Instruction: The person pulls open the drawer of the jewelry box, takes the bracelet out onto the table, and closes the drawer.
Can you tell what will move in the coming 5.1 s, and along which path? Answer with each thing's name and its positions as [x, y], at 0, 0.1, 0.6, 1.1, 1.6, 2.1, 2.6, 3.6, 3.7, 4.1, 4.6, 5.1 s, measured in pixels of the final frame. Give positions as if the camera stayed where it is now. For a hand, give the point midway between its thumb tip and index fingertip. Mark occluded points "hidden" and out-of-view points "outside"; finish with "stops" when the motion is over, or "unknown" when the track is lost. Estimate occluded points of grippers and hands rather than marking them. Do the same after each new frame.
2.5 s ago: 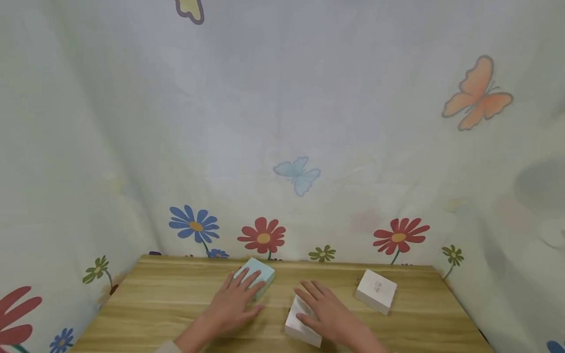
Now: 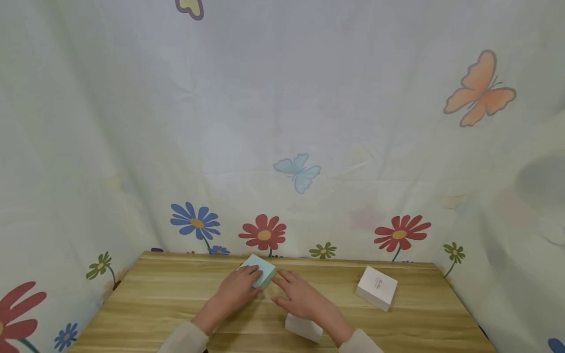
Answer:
left hand: [257, 278] [257, 278] [256, 279] [253, 280] [244, 279] [247, 278] [262, 271] [254, 279] [252, 279] [245, 278] [256, 273] [254, 274]

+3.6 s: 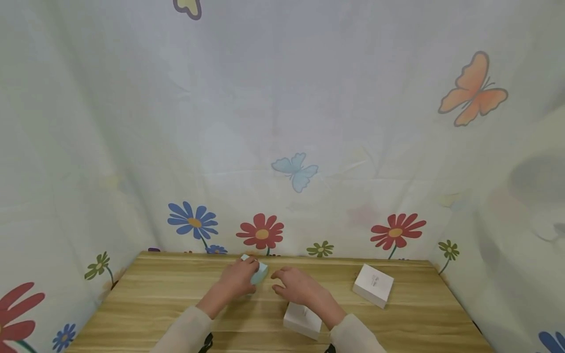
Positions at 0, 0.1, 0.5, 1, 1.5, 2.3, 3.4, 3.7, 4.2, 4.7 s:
right hand: [267, 280] [267, 281] [265, 279] [266, 278] [266, 278] [264, 268] [259, 269] stops

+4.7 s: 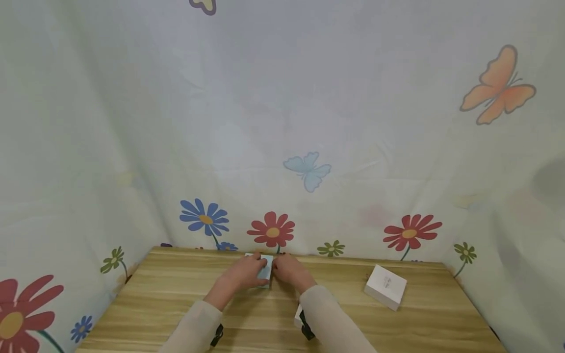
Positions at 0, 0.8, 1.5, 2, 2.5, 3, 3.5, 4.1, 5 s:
tan jewelry box drawer with black lining: [273, 272] [275, 272] [278, 273] [280, 272] [284, 273] [290, 274] [285, 274] stops
right hand: [268, 268] [278, 269] [285, 270] [290, 271] [299, 271] [302, 271] [298, 272] [296, 270] [286, 258]

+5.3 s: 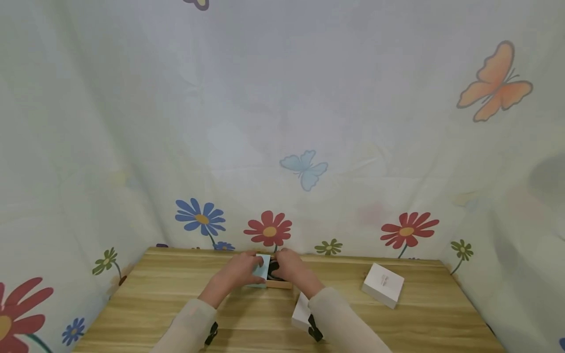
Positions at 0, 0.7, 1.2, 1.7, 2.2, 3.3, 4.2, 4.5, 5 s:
pale bangle bracelet: [277, 270] hidden hidden hidden hidden [278, 268] [276, 273] [274, 283] [264, 301]
right hand: [269, 265] [267, 269] [269, 272] [268, 272] [268, 274] [269, 267] [267, 275] [263, 284] [253, 305]

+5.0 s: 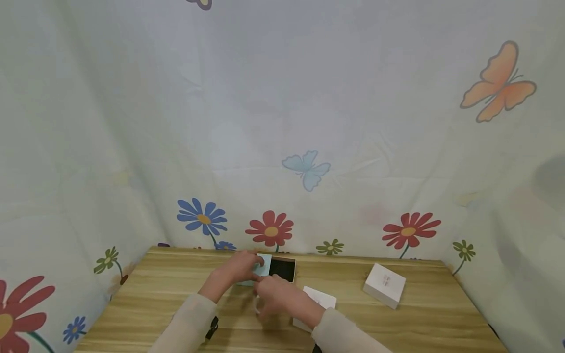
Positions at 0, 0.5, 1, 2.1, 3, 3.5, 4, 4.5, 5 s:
right hand: [255, 305] [249, 308] [244, 308] [299, 267] [295, 272] [295, 267] [295, 266] [293, 266] [289, 265]

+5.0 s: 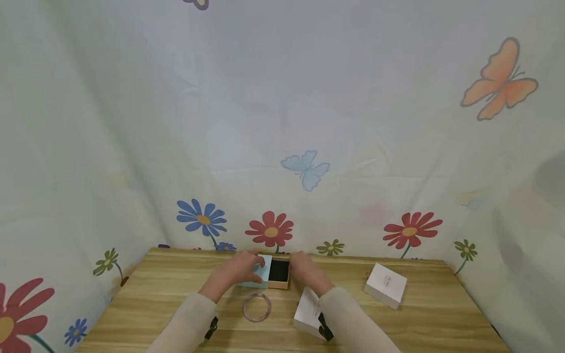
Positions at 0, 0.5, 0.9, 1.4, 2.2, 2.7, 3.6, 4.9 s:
right hand: [289, 266] [287, 267] [283, 268] [283, 267] [276, 266] [270, 267] [276, 271] [312, 292]

